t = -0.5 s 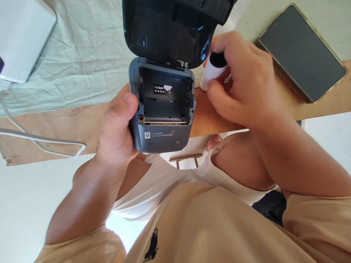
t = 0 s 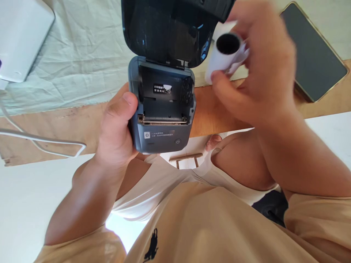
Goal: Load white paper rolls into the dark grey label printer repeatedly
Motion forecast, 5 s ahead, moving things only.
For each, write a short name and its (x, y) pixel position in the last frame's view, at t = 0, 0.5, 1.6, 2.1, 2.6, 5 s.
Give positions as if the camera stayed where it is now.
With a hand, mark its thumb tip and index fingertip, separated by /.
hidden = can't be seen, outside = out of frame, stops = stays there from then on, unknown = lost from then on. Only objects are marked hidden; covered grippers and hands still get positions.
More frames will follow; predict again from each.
dark grey label printer: (162, 94) (166, 94) (165, 95) (165, 106) (163, 104) hidden
white paper roll with wide ribbed black core: (224, 57) (178, 77) (168, 110) (165, 135) (162, 131) hidden
left hand: (144, 78)/(172, 81) (147, 103)/(160, 89) (162, 133)/(151, 58) (149, 124)/(153, 76) (154, 112)/(157, 80) unknown
right hand: (219, 78)/(207, 25) (180, 91)/(168, 76) (220, 82)/(182, 85) (178, 121)/(166, 79) (170, 118)/(159, 72) unknown

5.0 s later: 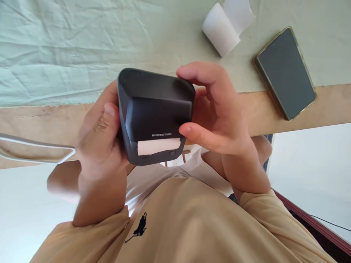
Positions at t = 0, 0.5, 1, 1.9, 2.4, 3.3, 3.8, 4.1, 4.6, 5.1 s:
dark grey label printer: hidden (157, 114) (158, 109) (160, 113) (157, 110) (157, 106) (157, 107) (155, 108) stops
white paper roll with narrow core: (221, 31) (221, 31) (221, 31) (221, 31) (221, 31) (226, 70) (228, 86) (224, 88) (223, 94) (216, 103)
white paper roll with wide ribbed black core: hidden (157, 145) (165, 103) (164, 121) (236, 83) (208, 79) (206, 81) stops

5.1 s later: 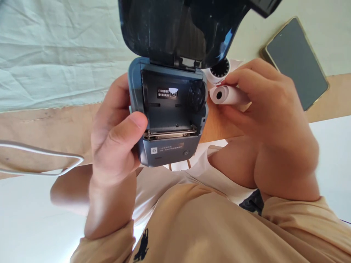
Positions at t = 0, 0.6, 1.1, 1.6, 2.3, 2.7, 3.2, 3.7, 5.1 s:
white paper roll with narrow core: (229, 95) (229, 95) (224, 92) (224, 95) (221, 98) (222, 96) (227, 96) (245, 104) (224, 113)
left hand: (141, 105)/(159, 84) (129, 106)/(158, 81) (132, 105)/(155, 78) unknown
right hand: (224, 102)/(216, 90) (212, 103)/(230, 70) (208, 98)/(219, 70) (211, 113)/(217, 86) (208, 104)/(210, 86) (211, 105)/(216, 78) (227, 113)/(221, 88) (238, 122)/(239, 99) (219, 119)/(213, 108)

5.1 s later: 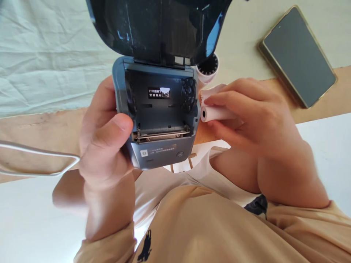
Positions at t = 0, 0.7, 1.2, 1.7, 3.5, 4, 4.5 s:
dark grey label printer: (157, 101) (158, 101) (158, 101) (158, 101) (150, 109) (150, 109) (159, 118)
white paper roll with narrow core: (218, 113) (219, 108) (221, 102) (214, 108) (158, 100) (157, 123) (164, 150)
left hand: (129, 101)/(144, 77) (125, 108)/(141, 75) (129, 100)/(146, 78) (120, 96)/(144, 80) (114, 115)/(139, 82) (157, 154)/(119, 51) (151, 142)/(107, 48)
right hand: (214, 119)/(207, 108) (221, 113)/(216, 104) (217, 110)/(217, 101) (207, 114)/(196, 95) (176, 100)/(163, 113) (170, 152)/(173, 137) (183, 126)/(197, 122)

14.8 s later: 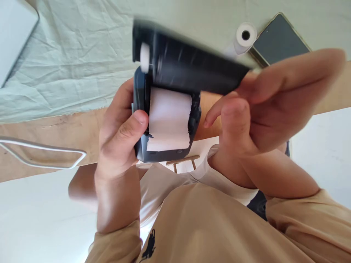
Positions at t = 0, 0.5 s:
dark grey label printer: (167, 102) (173, 110)
white paper roll with wide ribbed black core: (170, 113) (175, 120)
left hand: (136, 111)/(154, 91) (145, 119)/(170, 85)

